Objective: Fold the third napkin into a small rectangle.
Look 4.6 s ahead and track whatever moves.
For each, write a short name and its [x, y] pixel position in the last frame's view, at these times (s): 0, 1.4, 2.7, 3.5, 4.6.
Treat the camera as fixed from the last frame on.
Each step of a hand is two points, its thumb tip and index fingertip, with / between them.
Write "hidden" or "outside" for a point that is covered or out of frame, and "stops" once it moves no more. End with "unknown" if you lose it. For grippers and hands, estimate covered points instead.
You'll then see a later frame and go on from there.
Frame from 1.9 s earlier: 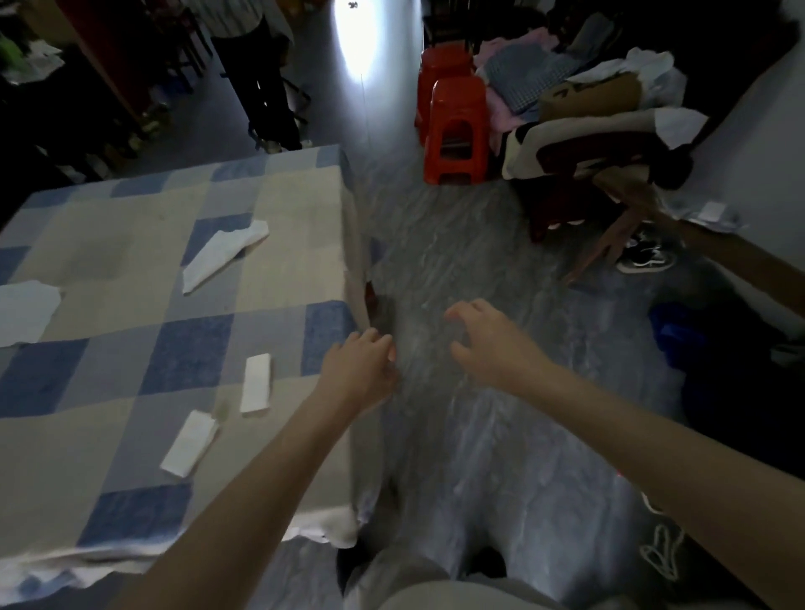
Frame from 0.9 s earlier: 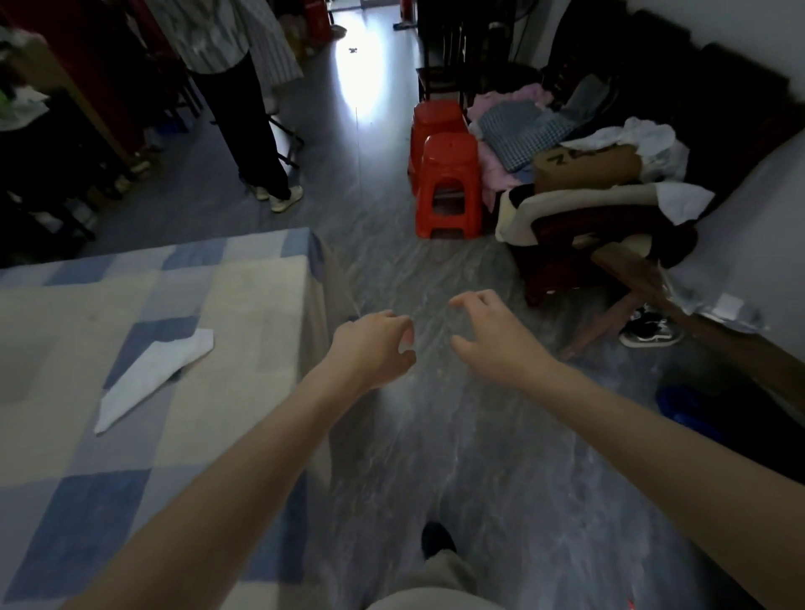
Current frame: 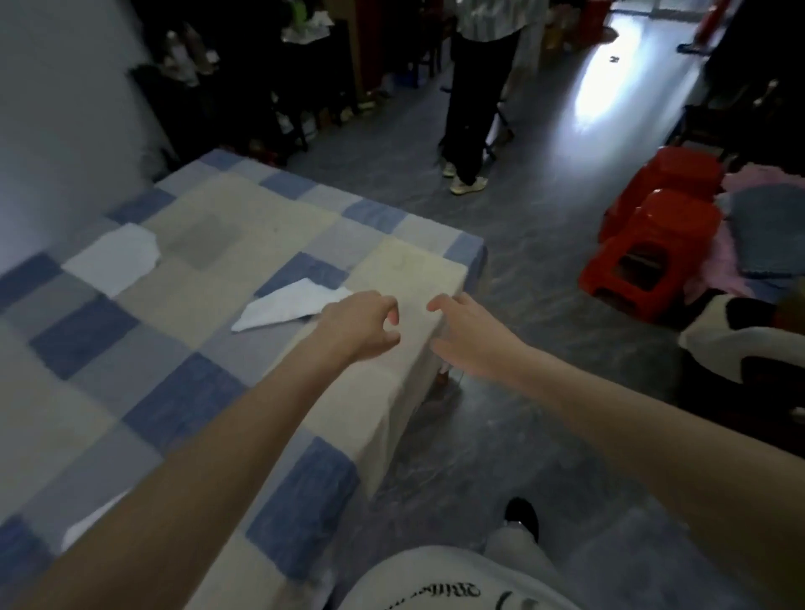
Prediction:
white paper napkin: [289, 303] [289, 303] [280, 305] [300, 278] [334, 318]
left hand: [400, 328]/[397, 316] [352, 309]/[349, 312] [308, 336]/[289, 337] [299, 283]/[298, 280] [280, 323]/[285, 324]
right hand: [432, 337]/[428, 306] [394, 277]/[379, 266] [313, 307]/[311, 306] [292, 258]/[295, 265] [333, 283]/[335, 293]

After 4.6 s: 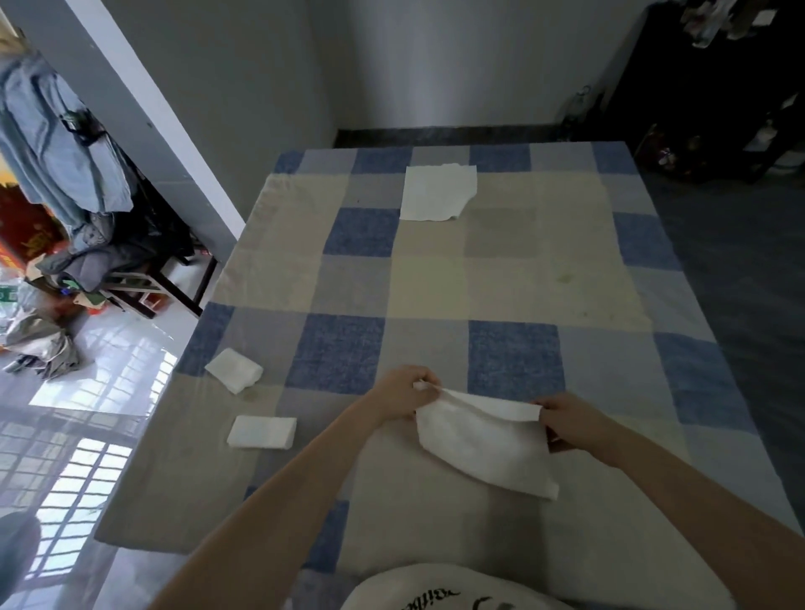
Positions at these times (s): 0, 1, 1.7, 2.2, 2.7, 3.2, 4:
white paper napkin: [485, 440] [495, 384] [488, 404] [487, 394] [487, 393] [493, 445] [492, 418]
left hand: [435, 389]/[438, 394] [462, 404]/[442, 392] [476, 464]/[467, 423] [484, 467]/[469, 437] [459, 431]/[459, 427] [462, 479]/[465, 473] [437, 405]/[429, 413]
right hand: [527, 411]/[519, 419] [509, 456]/[510, 449] [520, 484]/[518, 473] [518, 484]/[515, 465] [526, 457]/[514, 440] [533, 501]/[527, 497] [531, 401]/[551, 415]

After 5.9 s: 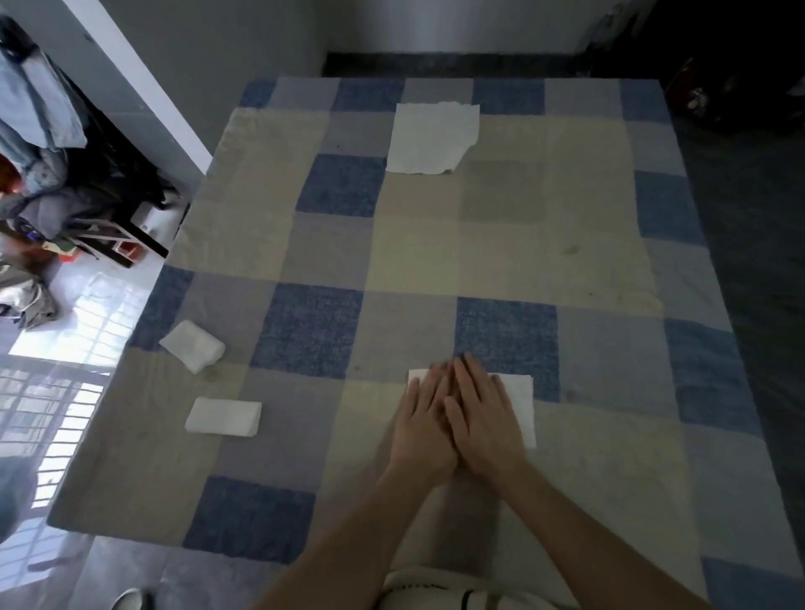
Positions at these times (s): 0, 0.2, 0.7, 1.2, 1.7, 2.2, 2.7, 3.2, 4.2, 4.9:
right hand: [449, 399]/[456, 363] [499, 408]/[510, 369] [510, 410]/[522, 372] [512, 410]/[521, 373] [503, 422]/[516, 376] [495, 433]/[497, 428] [492, 437]/[500, 404] [510, 358]/[517, 363] [479, 349]/[488, 349] [488, 352]/[495, 355]

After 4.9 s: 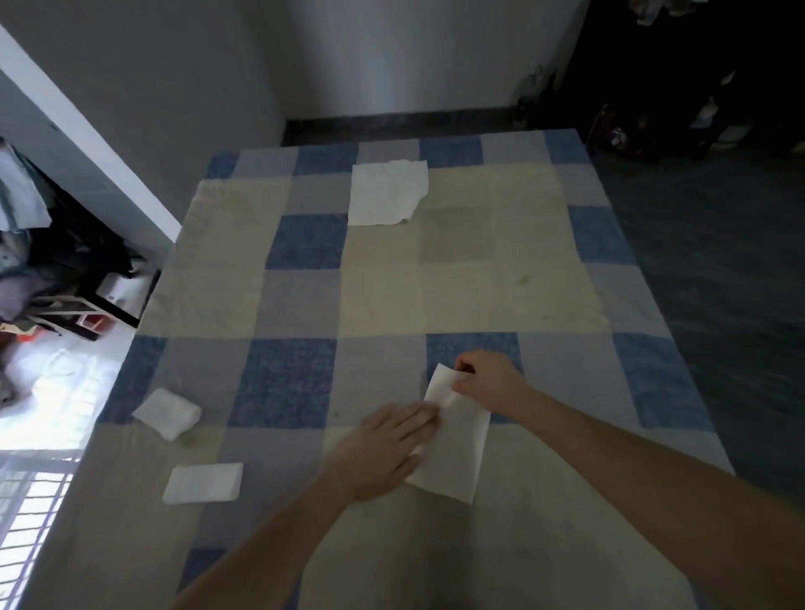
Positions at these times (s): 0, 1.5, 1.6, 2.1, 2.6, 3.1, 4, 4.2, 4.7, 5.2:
white paper napkin: [453, 436] [448, 454] [444, 448] [441, 462] [447, 455] [450, 468] [453, 442] [461, 443] [472, 455] [468, 466]
left hand: [417, 455]/[433, 418] [420, 481]/[439, 446] [422, 484]/[439, 445] [427, 473]/[438, 434] [434, 459]/[433, 423] [453, 477]/[430, 416] [436, 454]/[426, 449] [449, 456]/[453, 443] [439, 452]/[461, 451] [450, 464]/[458, 466]
right hand: [459, 383]/[465, 385] [444, 496]/[438, 469] [429, 468]/[433, 426] [447, 476]/[463, 445] [447, 474]/[465, 448] [440, 437]/[452, 419] [469, 439]/[474, 436] [478, 442]/[482, 438] [503, 453]/[499, 447] [490, 468]/[502, 465]

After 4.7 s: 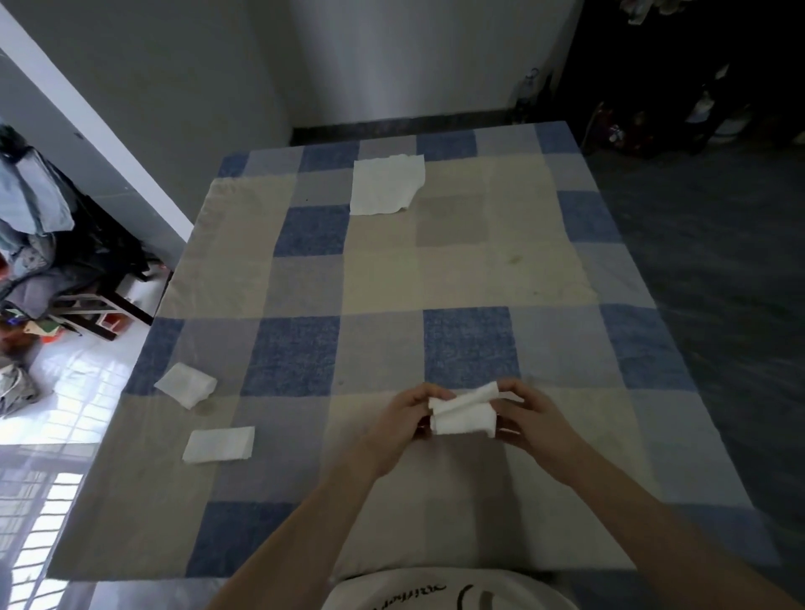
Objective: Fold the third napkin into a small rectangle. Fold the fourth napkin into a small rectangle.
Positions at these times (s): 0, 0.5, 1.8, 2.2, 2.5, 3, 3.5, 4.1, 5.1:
white paper napkin: [464, 411] [461, 422] [446, 425] [438, 416] [459, 427] [456, 427] stops
left hand: [434, 408]/[453, 404] [444, 418]/[450, 418] [425, 454]/[423, 407] [473, 452]/[470, 409] [469, 453]/[457, 411] [484, 472]/[483, 424] [581, 442]/[576, 427] outside [720, 133]/[698, 138]
right hand: [491, 405]/[487, 399] [481, 421]/[491, 417] [458, 453]/[469, 409] [469, 464]/[465, 404] [465, 446]/[483, 416] [495, 465]/[507, 413] [607, 436]/[612, 403] outside [737, 118]/[723, 119]

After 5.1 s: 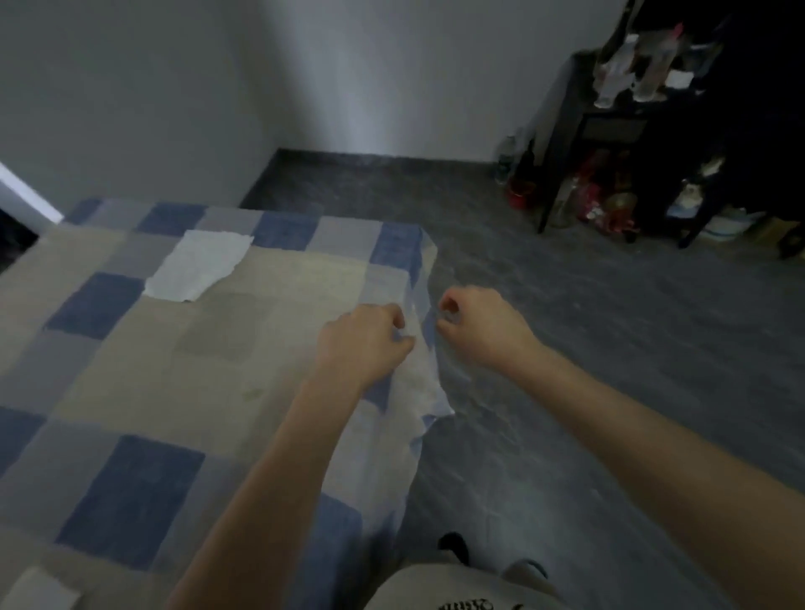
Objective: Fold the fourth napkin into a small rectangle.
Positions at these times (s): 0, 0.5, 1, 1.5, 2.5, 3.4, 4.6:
white paper napkin with torn corner: [197, 263] [197, 263] [197, 263] [197, 263] [207, 305] outside outside
left hand: [411, 333]/[400, 328] [281, 332]/[268, 336] [253, 301]/[244, 308] [253, 280]/[248, 288] [211, 313]/[175, 323] outside unknown
right hand: [439, 318]/[442, 308] [297, 272]/[295, 264] [252, 261]/[256, 263] [254, 247]/[253, 249] [174, 290]/[189, 289] outside outside

